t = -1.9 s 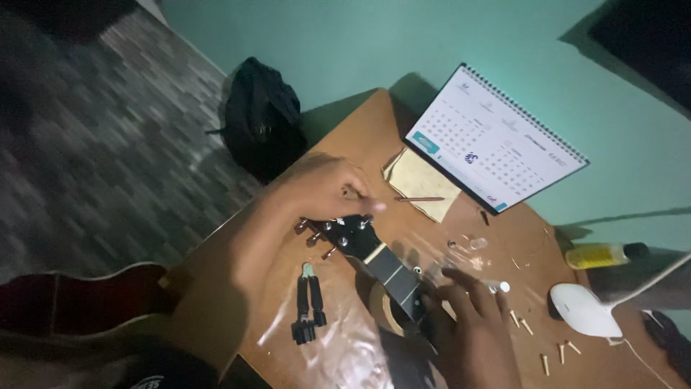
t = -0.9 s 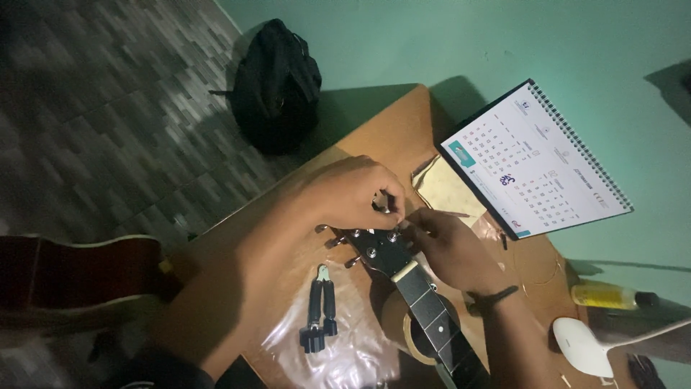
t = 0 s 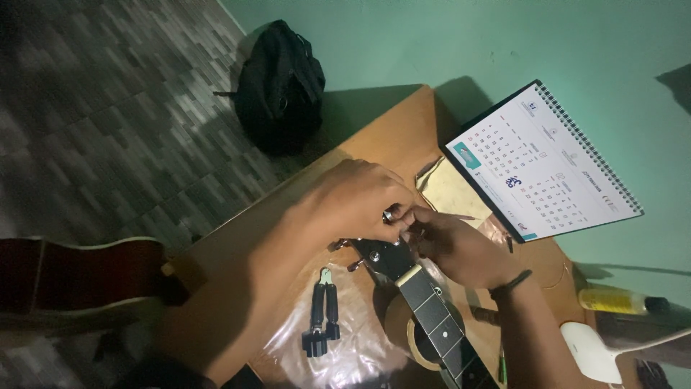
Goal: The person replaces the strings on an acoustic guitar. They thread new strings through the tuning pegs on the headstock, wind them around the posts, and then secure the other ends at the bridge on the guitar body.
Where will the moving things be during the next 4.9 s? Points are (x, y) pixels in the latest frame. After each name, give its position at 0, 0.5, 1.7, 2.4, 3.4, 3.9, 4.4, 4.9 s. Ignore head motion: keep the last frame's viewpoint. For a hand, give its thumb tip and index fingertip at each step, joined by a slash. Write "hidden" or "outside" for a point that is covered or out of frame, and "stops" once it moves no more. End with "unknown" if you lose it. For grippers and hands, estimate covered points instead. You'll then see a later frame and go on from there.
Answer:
right hand: (412, 245)/(396, 238) (418, 278)/(403, 261) (403, 231)/(398, 240) (410, 222)/(407, 235) (393, 239)/(402, 245) (410, 229)/(399, 234) (398, 230)/(407, 245) (410, 222)/(415, 238)

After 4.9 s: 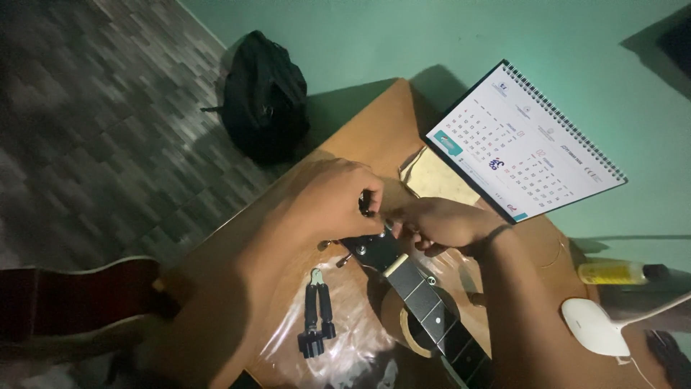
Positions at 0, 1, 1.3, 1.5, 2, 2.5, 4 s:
left hand: (377, 218)/(363, 216) (383, 221)/(367, 215) (380, 220)/(366, 214) (381, 221)/(366, 214) (388, 218)/(383, 213) (470, 346)/(437, 339) outside
right hand: (394, 214)/(401, 229) (398, 237)/(404, 248) (393, 232)/(402, 242) (389, 221)/(396, 235) (496, 375)/(506, 353) outside outside

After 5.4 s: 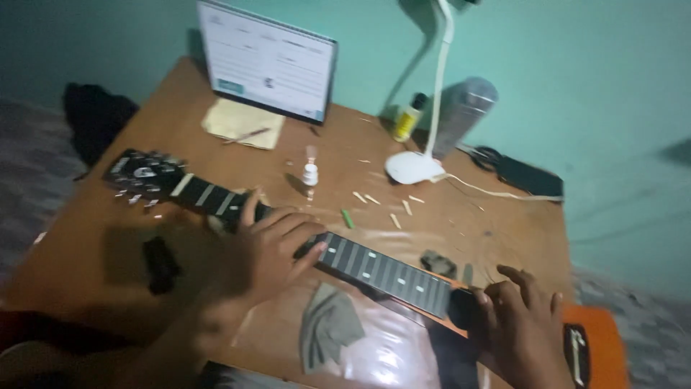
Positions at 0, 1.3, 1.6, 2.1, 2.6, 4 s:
left hand: (323, 245)/(324, 229) (165, 157)/(167, 153) (157, 158)/(158, 157) (156, 165)/(148, 165) (156, 163)/(149, 162) (165, 165)/(157, 163)
right hand: (481, 315)/(479, 296) (213, 164)/(226, 179) (206, 164)/(210, 176) (216, 162)/(221, 177) (209, 172)/(219, 176) (223, 173)/(241, 182)

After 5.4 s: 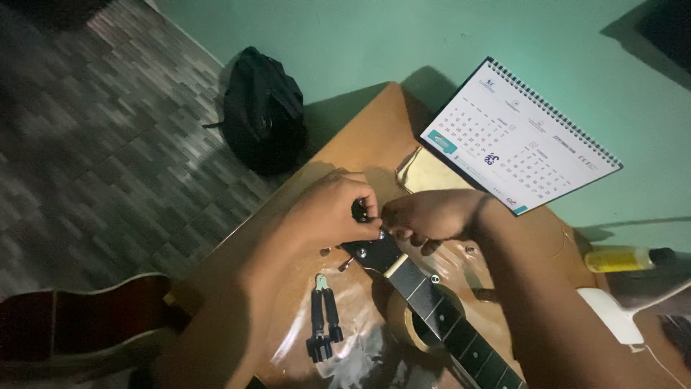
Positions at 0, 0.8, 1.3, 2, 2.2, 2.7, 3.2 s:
left hand: (382, 226)/(364, 220) (382, 228)/(368, 220) (385, 228)/(367, 222) (381, 229)/(365, 220) (380, 229)/(367, 221) (390, 227)/(377, 219) (445, 262)/(440, 238)
right hand: (384, 223)/(385, 238) (386, 239)/(386, 245) (389, 243)/(396, 242) (377, 225)/(399, 241) (381, 235)/(399, 248) (473, 344)/(476, 329) outside/(537, 388)

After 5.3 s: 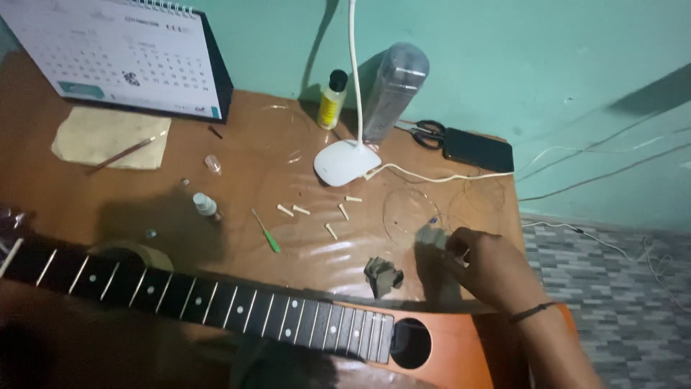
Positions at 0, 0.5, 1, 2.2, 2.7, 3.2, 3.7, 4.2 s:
coiled guitar string: (451, 249) (451, 249) (437, 230) (504, 320) outside outside outside outside
right hand: (447, 261)/(451, 251) (390, 227)/(397, 229) (415, 218)/(417, 218) outside outside outside outside outside

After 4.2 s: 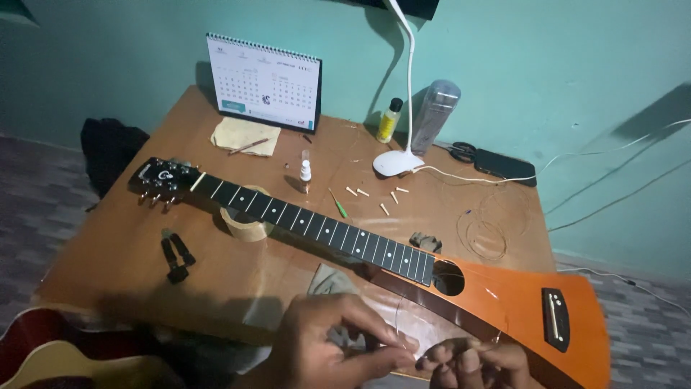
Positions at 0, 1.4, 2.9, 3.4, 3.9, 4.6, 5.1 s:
coiled guitar string: (437, 322) (421, 324) (402, 338) (389, 343) (397, 326) (398, 333) (379, 338)
left hand: (409, 363)/(393, 340) (359, 345)/(371, 340) (353, 365)/(351, 357) (370, 337)/(353, 336) (347, 324)/(342, 293) (384, 335)/(371, 326) (354, 341)/(376, 313)
right hand: (469, 363)/(476, 351) (435, 344)/(437, 341) (432, 346)/(435, 346) unknown

